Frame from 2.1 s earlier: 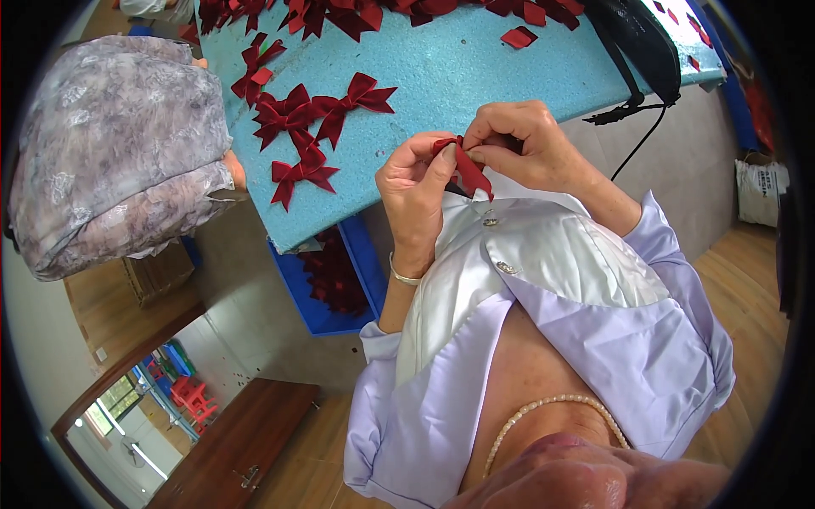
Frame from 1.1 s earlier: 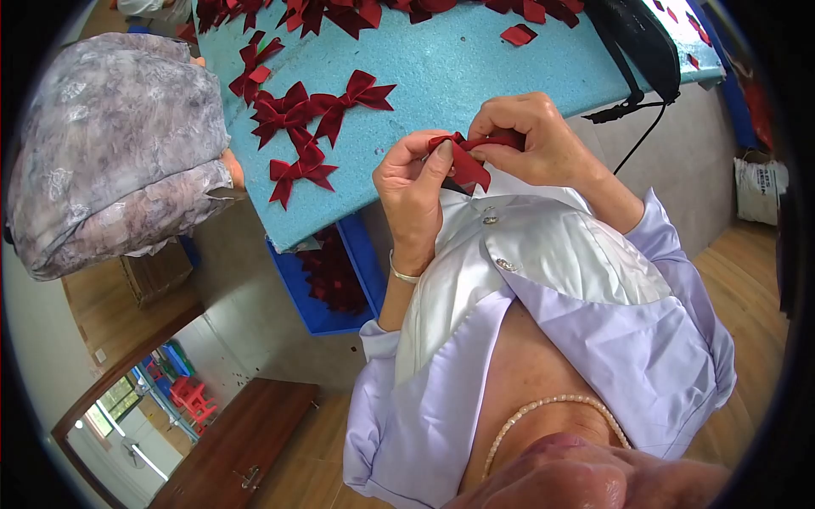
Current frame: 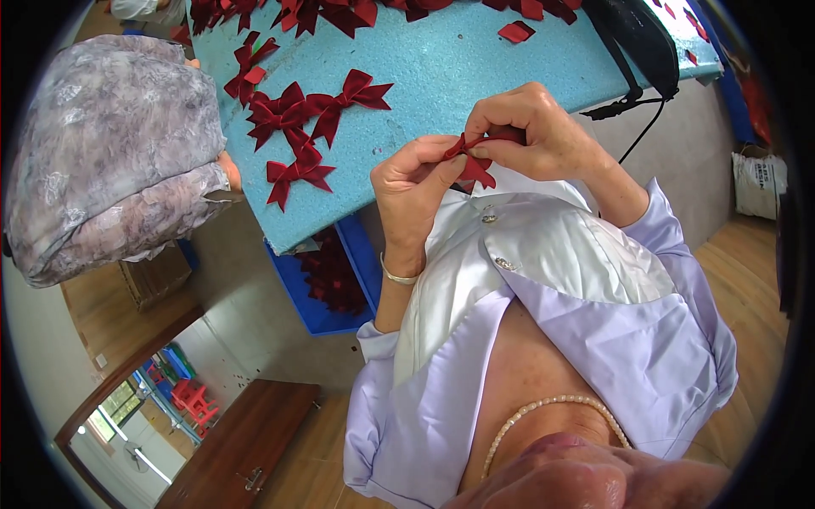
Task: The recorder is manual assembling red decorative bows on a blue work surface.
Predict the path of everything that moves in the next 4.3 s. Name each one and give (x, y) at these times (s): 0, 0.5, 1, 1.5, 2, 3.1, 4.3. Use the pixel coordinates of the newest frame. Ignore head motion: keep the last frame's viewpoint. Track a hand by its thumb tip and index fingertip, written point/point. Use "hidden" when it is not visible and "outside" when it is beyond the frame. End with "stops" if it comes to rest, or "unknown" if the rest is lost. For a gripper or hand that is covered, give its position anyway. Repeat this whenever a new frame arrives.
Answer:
red velvet ribbon bow: (470, 154) (459, 148) (460, 145) (461, 148) (454, 145) (457, 149) (464, 146)
left hand: (460, 158)/(458, 146) (440, 141)/(439, 133) (443, 142)/(438, 137) (442, 146)/(436, 139) (439, 143)/(433, 135) (439, 144)/(440, 134) (452, 154)/(445, 142)
right hand: (487, 146)/(482, 141) (470, 132)/(477, 125) (480, 126)/(487, 120) (472, 131)/(480, 125) (470, 145)/(470, 137) (466, 133)/(464, 137) (472, 131)/(453, 113)

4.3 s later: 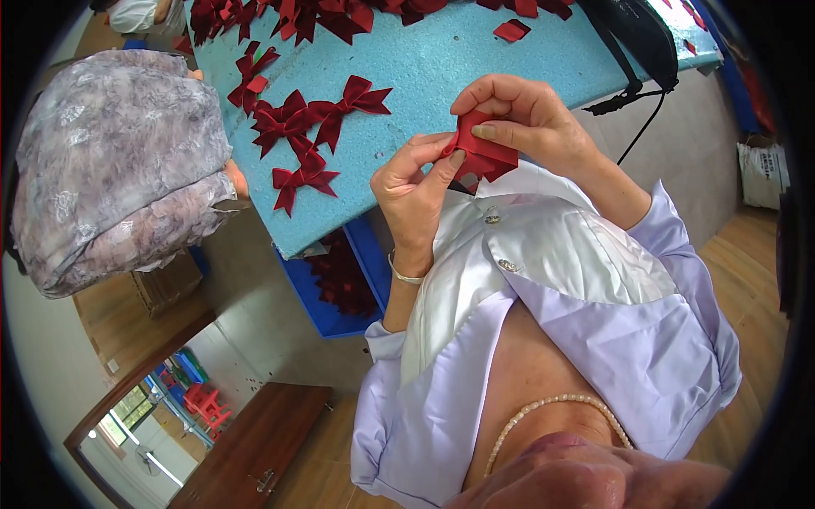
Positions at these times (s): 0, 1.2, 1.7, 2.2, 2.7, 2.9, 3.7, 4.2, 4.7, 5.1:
red velvet ribbon bow: (472, 145) (466, 145) (473, 142) (469, 145) (464, 148) (465, 150) (461, 145) (465, 156) (470, 165) (463, 154)
left hand: (461, 154)/(454, 142) (449, 146)/(448, 137) (448, 145)/(441, 136) (445, 142)/(444, 132) (450, 142)/(449, 131) (456, 145)/(454, 133) (446, 142)/(447, 130) (452, 145)/(457, 138) (457, 151)/(459, 145) (444, 144)/(446, 139)
right hand: (480, 130)/(460, 113) (473, 135)/(475, 124) (473, 126)/(471, 126) (476, 129)/(471, 120) (487, 140)/(474, 127) (488, 146)/(475, 131) (488, 143)/(475, 132) (481, 147)/(481, 142) (488, 151)/(487, 144) (486, 152)/(486, 142)

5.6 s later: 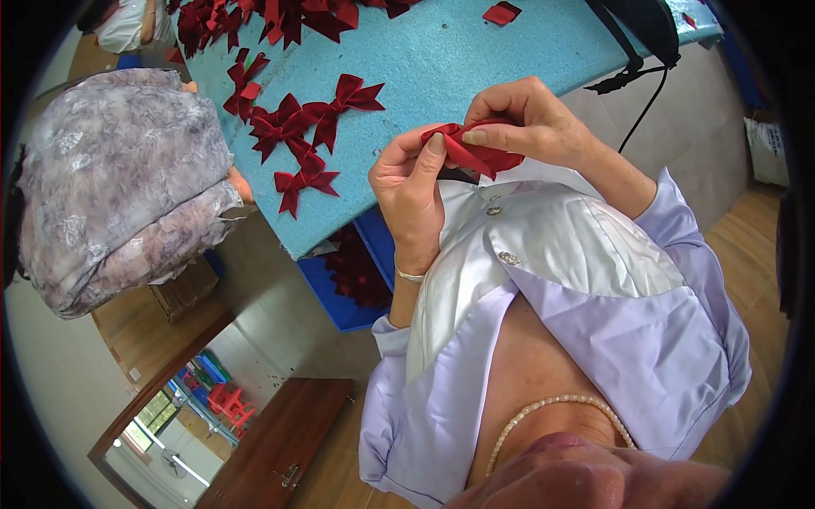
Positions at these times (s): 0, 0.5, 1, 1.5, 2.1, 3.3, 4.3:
red velvet ribbon bow: (463, 145) (466, 138) (465, 136) (461, 140) (458, 143) (471, 148) (480, 162)
left hand: (436, 137)/(439, 127) (441, 142)/(440, 130) (444, 144)/(444, 133) (448, 142)/(447, 131) (433, 139)/(433, 129) (462, 153)/(461, 146) (473, 160)/(475, 149)
right hand: (475, 144)/(474, 139) (476, 121)/(472, 140) (479, 138)/(478, 145) (481, 141)/(479, 134) (489, 143)/(489, 135) (489, 149)/(491, 139) (492, 157)/(488, 131)

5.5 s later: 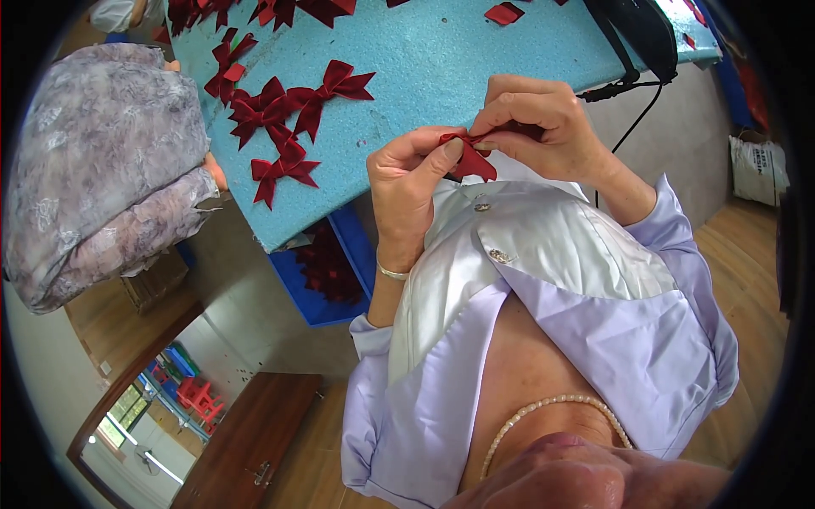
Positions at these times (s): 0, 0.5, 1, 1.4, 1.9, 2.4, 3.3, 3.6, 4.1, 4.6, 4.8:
red velvet ribbon bow: (470, 153) (466, 148) (468, 155) (470, 158) (471, 155) (470, 155) (467, 134) (459, 140) stops
left hand: (455, 141)/(458, 130) (451, 139)/(451, 126) (455, 140)/(460, 130) (455, 144)/(461, 132) (458, 147)/(465, 136) (455, 146)/(458, 135) (440, 136)/(444, 125) stops

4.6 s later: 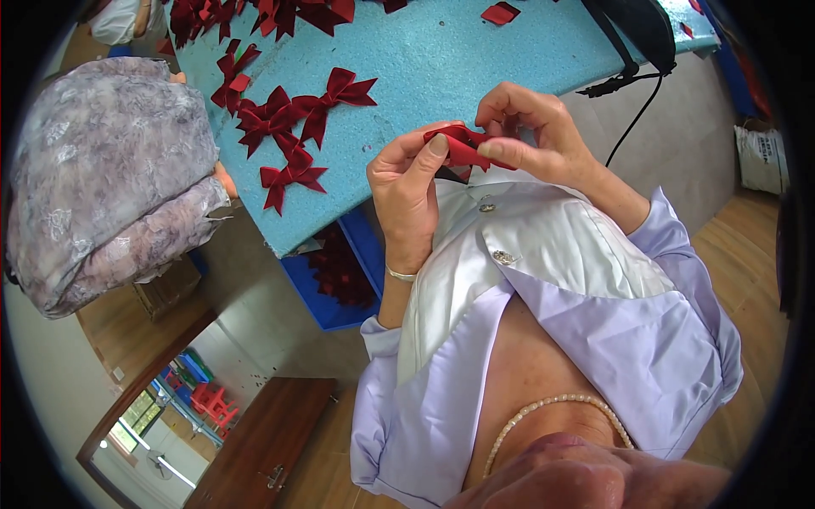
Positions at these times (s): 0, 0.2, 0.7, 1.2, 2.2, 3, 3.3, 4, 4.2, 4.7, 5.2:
red velvet ribbon bow: (463, 145) (464, 144) (466, 142) (470, 143) (470, 149) (476, 153) (477, 156) (479, 158) (480, 159) (467, 147) (457, 139)
left hand: (439, 139)/(444, 126) (437, 139)/(444, 128) (440, 141)/(447, 131) (441, 141)/(444, 130) (449, 143)/(450, 132) (465, 147)/(465, 141) (465, 146)/(464, 144) (469, 149)/(469, 144) (470, 148)/(468, 144) (443, 133)/(447, 127) (430, 125)/(434, 120)
right hand: (486, 143)/(490, 132) (489, 141)/(495, 137) (489, 134)/(487, 131) (491, 123)/(481, 126) (488, 141)/(476, 128) (488, 136)/(475, 119) (494, 140)/(470, 114) (489, 141)/(478, 118) (490, 143)/(476, 119) (480, 142)/(477, 120) (475, 134)/(485, 119)

